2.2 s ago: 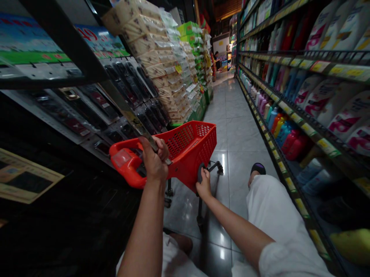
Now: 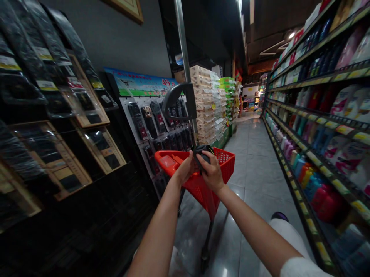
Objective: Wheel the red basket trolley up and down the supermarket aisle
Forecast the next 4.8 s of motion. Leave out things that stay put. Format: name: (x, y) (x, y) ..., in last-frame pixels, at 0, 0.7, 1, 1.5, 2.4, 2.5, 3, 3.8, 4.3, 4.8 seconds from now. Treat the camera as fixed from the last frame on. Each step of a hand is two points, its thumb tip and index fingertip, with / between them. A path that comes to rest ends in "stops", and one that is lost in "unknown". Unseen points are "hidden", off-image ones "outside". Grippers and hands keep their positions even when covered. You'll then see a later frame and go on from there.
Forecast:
red basket trolley with pole: (201, 177) (200, 181) (199, 180) (200, 181) (198, 179) (198, 179) (199, 177) (202, 172) (203, 172) (204, 166)
dark gray cleaning cloth: (202, 155) (197, 117) (191, 90) (172, 105) (199, 117) (199, 128) (203, 160) (215, 171) (214, 174) (213, 180)
left hand: (192, 150)/(207, 155) (189, 149)/(204, 152) (188, 149)/(204, 151) (189, 148)/(203, 150) (187, 148)/(205, 152) (187, 148)/(205, 152) (188, 147)/(206, 151) (204, 155)/(208, 155) (205, 156)/(209, 155) (211, 151)/(212, 151)
right hand: (203, 166)/(195, 155) (197, 129)/(186, 113) (192, 102)/(181, 79) (176, 124)/(161, 124) (200, 135)/(190, 121) (201, 143)/(190, 133) (207, 172)/(197, 169) (219, 180)/(211, 167) (216, 183)/(210, 167) (212, 189)/(213, 172)

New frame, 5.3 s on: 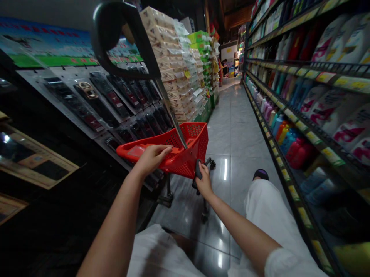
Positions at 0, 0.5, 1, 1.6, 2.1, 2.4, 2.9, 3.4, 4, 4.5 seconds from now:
red basket trolley with pole: (178, 152) (179, 151) (176, 150) (176, 150) (173, 152) (172, 149) (183, 147) (185, 150) stops
dark gray cleaning cloth: (198, 171) (200, 186) (193, 157) (196, 153) (192, 150) (189, 146) (209, 138) (212, 138) (209, 142) (212, 138)
left hand: (176, 148)/(175, 151) (169, 151)/(165, 161) (174, 148)/(173, 159) (183, 145)/(182, 155) (151, 145)/(157, 143) (161, 139)/(164, 140) (181, 137)/(181, 136) (187, 137)/(189, 136) (190, 135)/(192, 135) (192, 134)/(193, 133)
right hand: (198, 179)/(198, 163) (200, 187)/(202, 175) (192, 165)/(191, 146) (198, 164)/(189, 146) (196, 159)/(184, 143) (194, 155)/(183, 141) (211, 148)/(202, 133) (215, 151)/(204, 136) (212, 155)/(202, 138) (214, 152)/(205, 134)

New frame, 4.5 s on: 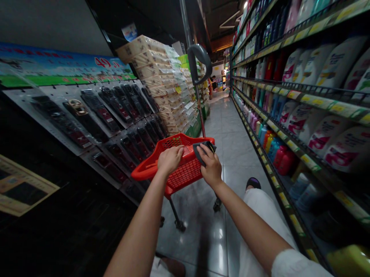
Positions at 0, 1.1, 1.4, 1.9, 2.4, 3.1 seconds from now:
dark gray cleaning cloth: (202, 151) (201, 160) (204, 164) (205, 174) (204, 168) (202, 166)
left hand: (183, 148)/(184, 146) (199, 153)/(200, 145) (200, 154)/(201, 145) (200, 154)/(201, 146) (200, 154)/(201, 146) (172, 163)/(171, 151)
right hand: (205, 165)/(195, 148) (199, 162)/(205, 148) (200, 168)/(208, 155) (202, 177)/(209, 166) (199, 169)/(209, 157) (200, 170)/(208, 159)

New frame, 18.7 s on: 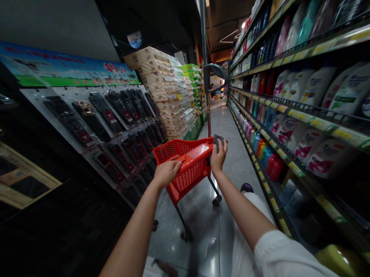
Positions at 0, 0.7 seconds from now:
dark gray cleaning cloth: (219, 142) (208, 153)
left hand: (182, 161)/(180, 172) (198, 154)/(197, 155)
right hand: (216, 146)/(217, 139) (209, 153)/(211, 143)

